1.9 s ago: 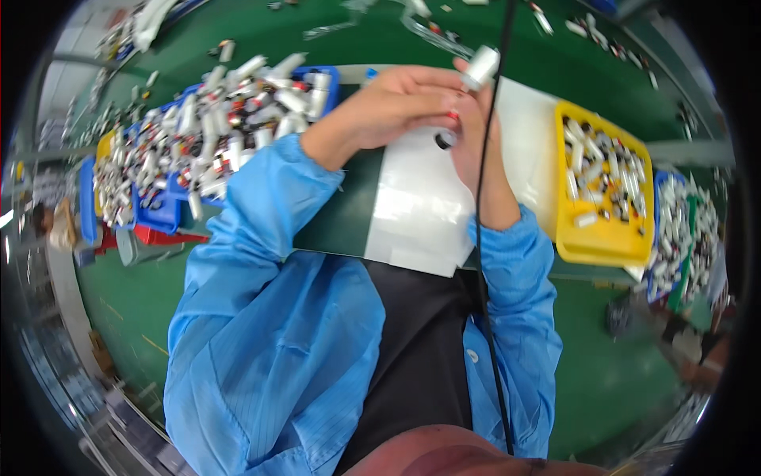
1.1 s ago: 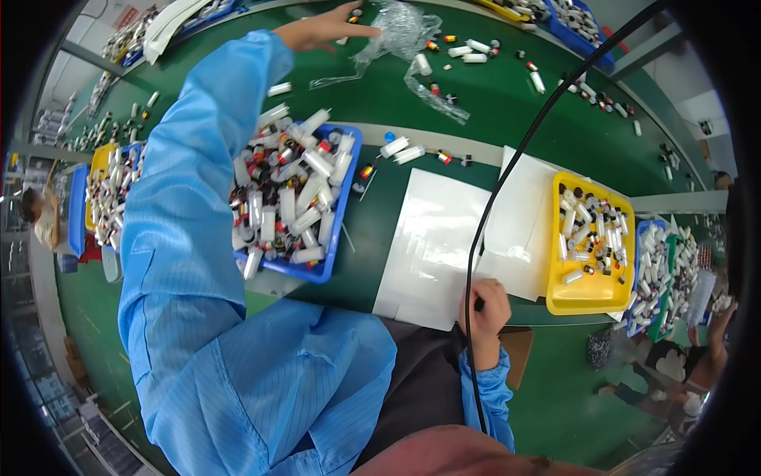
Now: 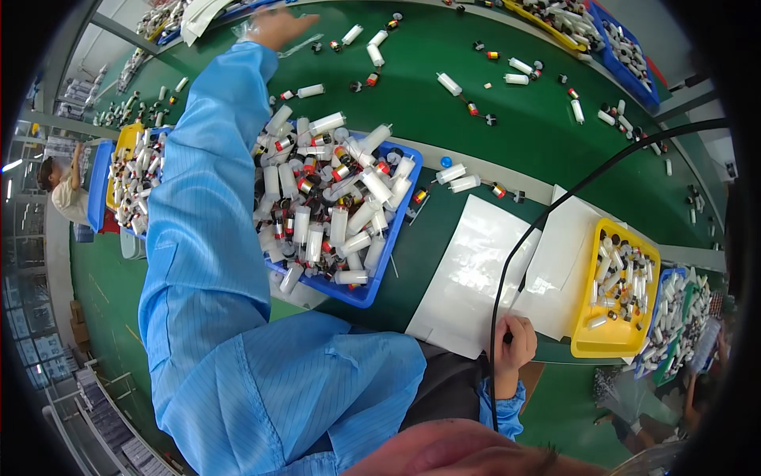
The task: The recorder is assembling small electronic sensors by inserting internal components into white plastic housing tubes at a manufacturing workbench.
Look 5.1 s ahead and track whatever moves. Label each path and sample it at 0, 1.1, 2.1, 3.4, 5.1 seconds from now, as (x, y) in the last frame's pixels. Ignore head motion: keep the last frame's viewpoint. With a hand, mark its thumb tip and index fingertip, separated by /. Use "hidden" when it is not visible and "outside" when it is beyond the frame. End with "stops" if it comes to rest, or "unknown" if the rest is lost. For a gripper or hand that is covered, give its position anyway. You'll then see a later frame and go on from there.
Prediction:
crumpled clear plastic wrap: (259, 24) hidden hidden (291, 107) (291, 107)
white tube sensor with wired parts: hidden hidden (394, 65) (406, 282) (473, 137)
left hand: (323, 24)/(297, 7) (311, 79)/(341, 36) (401, 86)/(428, 72) (445, 299)/(447, 299) (492, 129)/(513, 170)
right hand: (507, 320)/(508, 316) (507, 316)/(509, 313) (435, 343)/(435, 330) (424, 344)/(427, 339) (546, 219)/(572, 203)

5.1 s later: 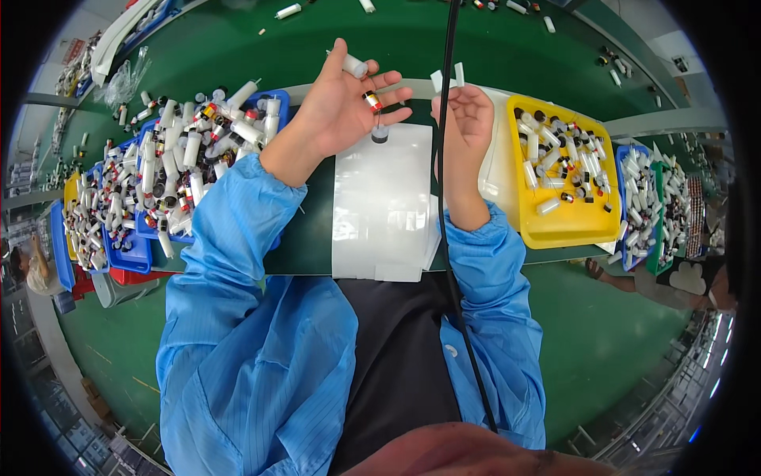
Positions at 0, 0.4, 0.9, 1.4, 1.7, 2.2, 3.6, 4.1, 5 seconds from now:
white tube sensor with wired parts: (352, 65) (365, 67) (369, 52) (395, 58) (401, 64) (402, 68) (298, 13) hidden hidden
white tube sensor with wired parts: hidden hidden hidden hidden hidden hidden hidden outside (382, 67)
small white sticker strip: (436, 81) (415, 82) (442, 87) (414, 110) (411, 109) (409, 110) hidden hidden hidden
small white sticker strip: (459, 74) (466, 78) (484, 83) (449, 74) (447, 78) (449, 78) (433, 98) (450, 77) (444, 71)
left hand: (342, 43)/(375, 69) (374, 55)/(396, 74) (403, 90)/(413, 75) (406, 104)/(421, 81) (409, 109)/(423, 89) (410, 113)/(424, 92) (271, 32)/(282, 19) outside (405, 99)/(413, 75)
right hand: (434, 106)/(460, 84) (387, 126)/(455, 85) (424, 114)/(473, 92) (429, 113)/(451, 82) (425, 112)/(447, 83) (422, 108)/(453, 85) (436, 105)/(441, 104) (432, 108)/(452, 90) (416, 108)/(443, 84)

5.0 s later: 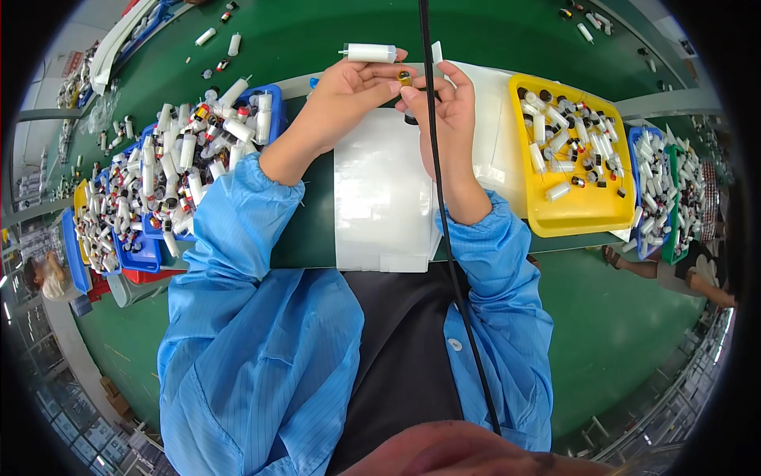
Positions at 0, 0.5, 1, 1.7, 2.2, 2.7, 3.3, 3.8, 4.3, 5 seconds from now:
white tube sensor with wired parts: (370, 52) (368, 49) (380, 69) (378, 68) (401, 122) (262, 21) hidden hidden hidden hidden
white tube sensor with wired parts: hidden hidden hidden hidden hidden hidden hidden (417, 24) (431, 122) (444, 111)
small white sticker strip: (436, 52) (426, 57) (414, 86) (404, 89) hidden hidden hidden hidden hidden hidden
left hand: (395, 84)/(404, 59) (391, 74)/(402, 51) (395, 79)/(409, 58) (396, 89)/(412, 74) (405, 83)/(420, 77) (246, 27)/(247, 14) (252, 13)/(249, 7) (387, 29)/(379, 36) (422, 117)/(426, 133) (432, 108)/(431, 121)
right hand: (409, 92)/(437, 66) (404, 100)/(429, 72) (435, 86)/(424, 87) (416, 93)/(414, 88) (430, 82)/(422, 78) (398, 273)/(391, 256) (389, 271)/(392, 263) (399, 268)/(396, 263) (403, 267)/(399, 262) (408, 269)/(409, 264)

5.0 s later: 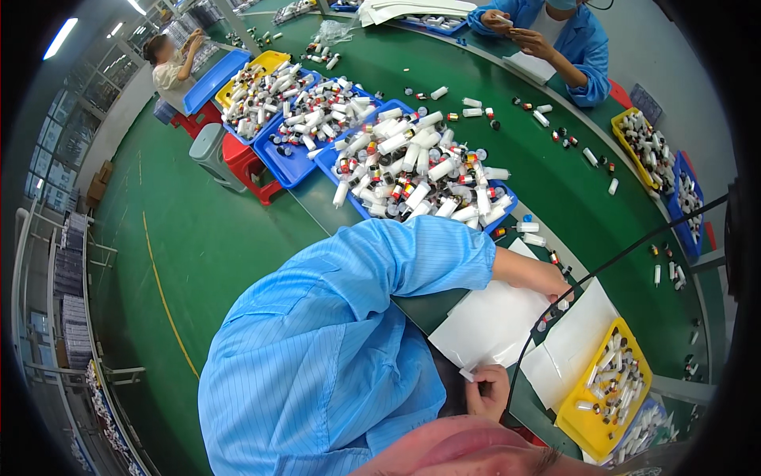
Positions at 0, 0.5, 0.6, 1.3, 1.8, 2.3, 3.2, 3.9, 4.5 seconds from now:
white tube sensor with wired parts: (561, 302) (563, 303) (571, 293) (589, 248) (592, 247) (587, 244) (570, 257) (586, 213) (586, 213)
small white sticker strip: (467, 375) (466, 376) (483, 365) (588, 270) (595, 279) (585, 282) (573, 282) hidden hidden
small white sticker strip: hidden hidden hidden (610, 273) (613, 279) (615, 280) (611, 266) (583, 280) (608, 272)
left hand: (569, 299)/(557, 305) (571, 299)/(561, 307) (574, 284)/(568, 295) (573, 257)/(579, 254) (571, 273)/(582, 263) (571, 268)/(582, 261) (575, 283)/(586, 280) (550, 150)/(561, 143) (580, 112)/(579, 112)
right hand: (468, 379)/(475, 377) (473, 384)/(483, 378) (506, 374)/(521, 369) (564, 282)/(603, 278) (570, 289)/(605, 285) (589, 290)/(609, 285) (579, 288)/(603, 274) (578, 288)/(581, 288) (578, 288)/(595, 276)

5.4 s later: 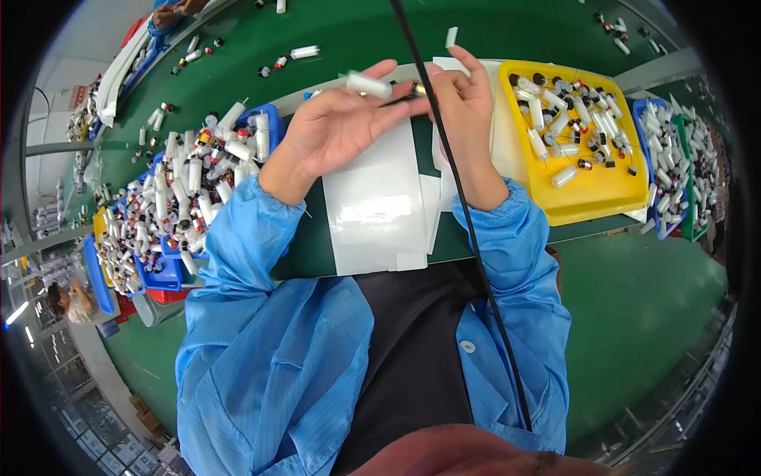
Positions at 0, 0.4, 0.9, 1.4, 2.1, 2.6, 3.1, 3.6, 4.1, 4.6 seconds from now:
white tube sensor with wired parts: (369, 86) (348, 57) (330, 53) (363, 69) (364, 71) (341, 81) (339, 82) (242, 88) stops
small white sticker strip: (451, 37) (416, 49) (409, 50) (403, 101) (393, 99) (394, 91) hidden hidden hidden hidden
left hand: (358, 80)/(399, 66) (377, 85)/(391, 58) (371, 78)/(381, 56) (389, 104)/(410, 85) (391, 103)/(407, 80) (380, 90)/(399, 68) (375, 78)/(374, 55) (293, 47)/(293, 46) (235, 23)/(232, 20) (385, 100)/(351, 103)
right hand: (431, 73)/(445, 52) (418, 82)/(418, 62) (401, 94)/(414, 64) (420, 100)/(412, 100) (403, 98)/(403, 97) (407, 83)/(401, 85) (399, 99)/(401, 95) (429, 79)/(428, 78) (412, 90)/(411, 88) (417, 269)/(404, 251)

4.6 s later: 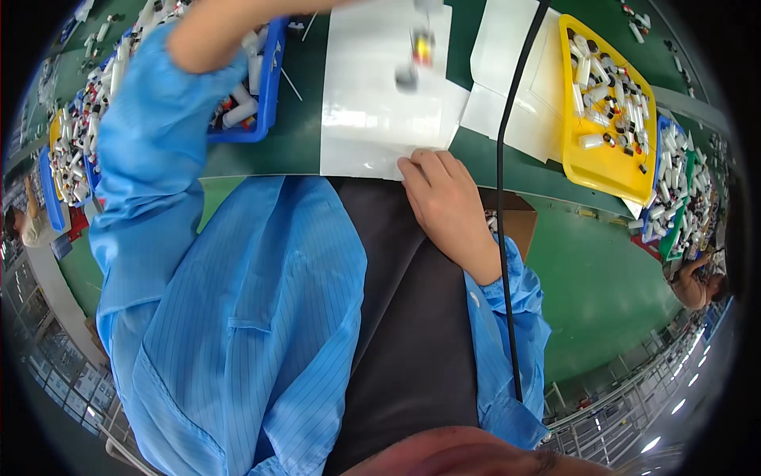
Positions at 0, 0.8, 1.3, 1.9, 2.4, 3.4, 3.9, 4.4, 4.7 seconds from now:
white tube sensor with wired parts: (424, 10) (440, 33) (446, 44) outside outside outside outside outside outside
small white sticker strip: hidden hidden (451, 183) outside outside outside outside hidden hidden
left hand: outside (463, 49)/(431, 48) (470, 26)/(445, 44) outside outside outside outside outside outside
right hand: (418, 185)/(408, 160) (415, 194)/(413, 180) (454, 183)/(470, 181) (417, 7)/outside (441, 0)/outside outside outside outside outside

